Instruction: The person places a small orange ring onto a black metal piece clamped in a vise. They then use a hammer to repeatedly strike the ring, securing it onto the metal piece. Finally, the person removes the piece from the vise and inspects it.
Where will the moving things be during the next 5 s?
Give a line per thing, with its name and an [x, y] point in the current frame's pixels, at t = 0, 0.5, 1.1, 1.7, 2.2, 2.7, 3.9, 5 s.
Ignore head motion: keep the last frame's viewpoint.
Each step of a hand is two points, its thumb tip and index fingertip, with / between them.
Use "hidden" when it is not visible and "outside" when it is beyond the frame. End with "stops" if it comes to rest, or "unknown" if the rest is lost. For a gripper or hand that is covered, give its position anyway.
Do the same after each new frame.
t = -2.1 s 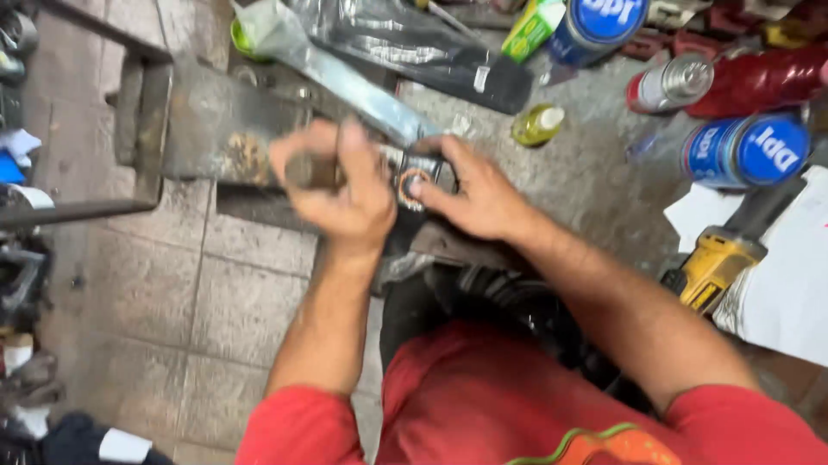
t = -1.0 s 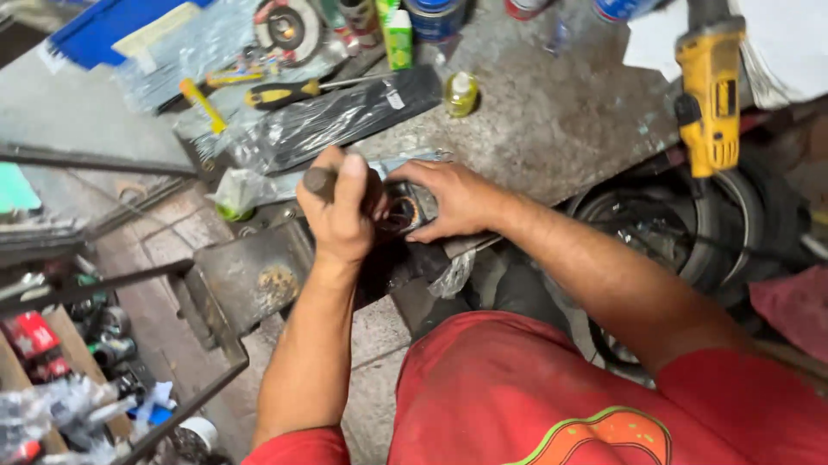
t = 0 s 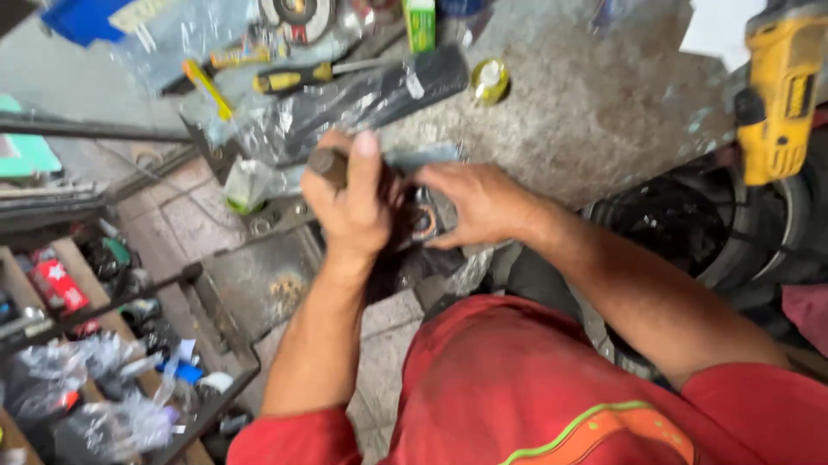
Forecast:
wooden-handled hammer: [344, 173] [341, 179] [317, 199] [359, 268] [361, 286] [333, 264] [354, 276] [390, 178]
black inner tube with orange-rimmed patch: [422, 221] [422, 221] [421, 220] [430, 214] [429, 207] [425, 200] [425, 205] [439, 225]
left hand: [380, 136]/[388, 170] [368, 140]/[380, 174] [329, 159]/[355, 184] [312, 261]/[331, 258] [325, 272]/[353, 272] [317, 261]/[332, 248] [351, 231]/[356, 261] [426, 156]/[420, 181]
right hand: [426, 249]/[413, 190] [427, 250]/[417, 195] [429, 246]/[402, 189] [435, 244]/[401, 186] [439, 242]/[403, 183] [437, 235]/[413, 180] [432, 235]/[405, 182] [432, 250]/[427, 188]

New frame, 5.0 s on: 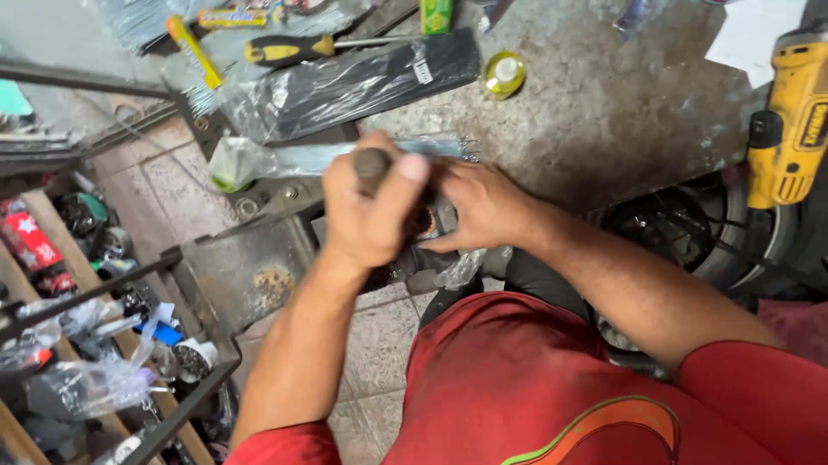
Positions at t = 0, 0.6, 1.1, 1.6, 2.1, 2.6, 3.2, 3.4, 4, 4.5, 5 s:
wooden-handled hammer: [378, 174] [396, 155] [354, 155] [355, 151] [340, 160] [290, 220] [300, 258] [297, 262] [820, 41] hidden hidden
black inner tube with orange-rimmed patch: [427, 222] [438, 220] [417, 220] [419, 225] [419, 221] [410, 210] [422, 200] [418, 196] [433, 234] [422, 216] [486, 311]
left hand: [419, 155]/[410, 180] [437, 137]/[426, 160] [398, 136]/[393, 158] [399, 118]/[403, 152] [378, 128]/[386, 151] [294, 174]/[341, 198] [287, 232]/[303, 244] [264, 240]/[286, 247] [438, 243]/[385, 230] [448, 222]/[407, 191] [517, 379]/[502, 338]
right hand: [417, 247]/[417, 182] [412, 242]/[421, 187] [410, 249]/[421, 191] [408, 247]/[425, 192] [413, 255]/[418, 186] [403, 225]/[397, 183] [410, 214]/[398, 176] [397, 176]/[392, 164] [770, 79]/[757, 77] outside [535, 311]/[518, 258]

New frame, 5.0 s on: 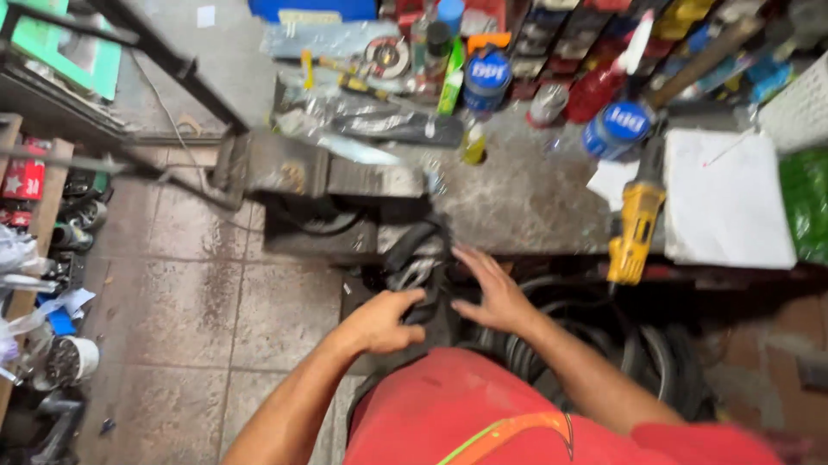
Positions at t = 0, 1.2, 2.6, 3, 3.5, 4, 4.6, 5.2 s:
black inner tube with orange-rimmed patch: [420, 269] outside outside outside outside outside outside outside
left hand: [425, 331]/[424, 305] outside outside outside outside outside outside outside
right hand: [456, 301]/[456, 245] [41, 343]/[26, 330] outside outside outside outside outside outside

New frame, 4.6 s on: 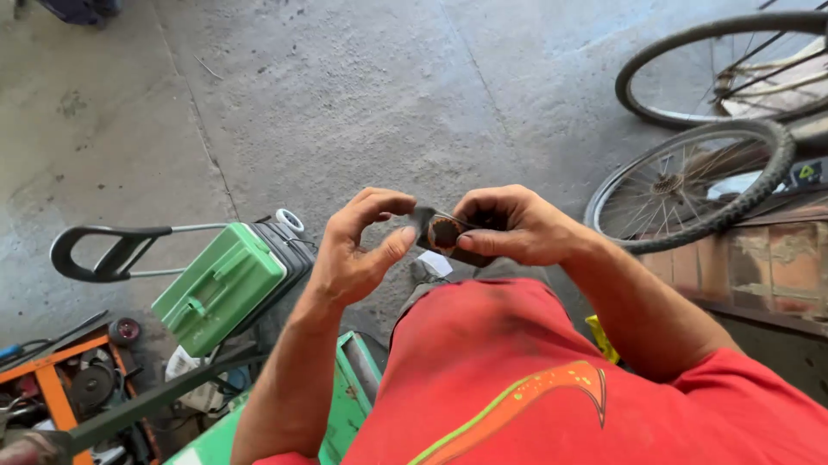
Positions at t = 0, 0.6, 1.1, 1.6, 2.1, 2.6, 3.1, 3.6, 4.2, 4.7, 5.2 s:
black inner tube with orange-rimmed patch: [444, 234] [438, 74] [488, 8] [505, 8] [510, 45] [505, 74] [505, 41] [505, 60] [495, 83] [507, 37] [489, 17]
small clear plastic film: hidden hidden hidden hidden hidden hidden [504, 20] [505, 52] [498, 64] [455, 144] hidden
left hand: [415, 235]/[414, 203] [417, 63]/[423, 56] outside outside [497, 24]/[497, 32] [499, 51]/[499, 58] [489, 29]/[491, 15] [496, 47]/[494, 48] [494, 71]/[492, 73] [443, 130]/[442, 129] [470, 9]/[488, 33]
right hand: [456, 244]/[455, 241] [438, 77]/[436, 89] [486, 17]/[481, 40] [496, 9]/[492, 36] [498, 46]/[488, 71] [496, 80]/[484, 100] [508, 44]/[496, 68] [506, 54]/[495, 78] [505, 64]/[492, 80] [527, 24]/[513, 34] [507, 30]/[492, 39]

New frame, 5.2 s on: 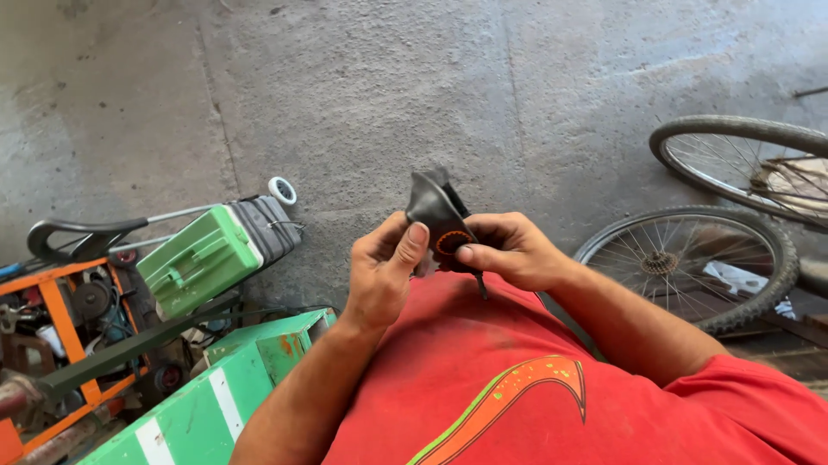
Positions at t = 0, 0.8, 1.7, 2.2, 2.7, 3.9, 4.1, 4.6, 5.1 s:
black inner tube with orange-rimmed patch: [442, 230] [366, 89] outside outside outside outside outside outside outside
left hand: [422, 223]/[438, 244] [333, 77]/[340, 101] outside outside outside outside outside outside outside
right hand: [454, 256]/[442, 248] [392, 126]/[384, 128] outside outside outside outside outside outside outside

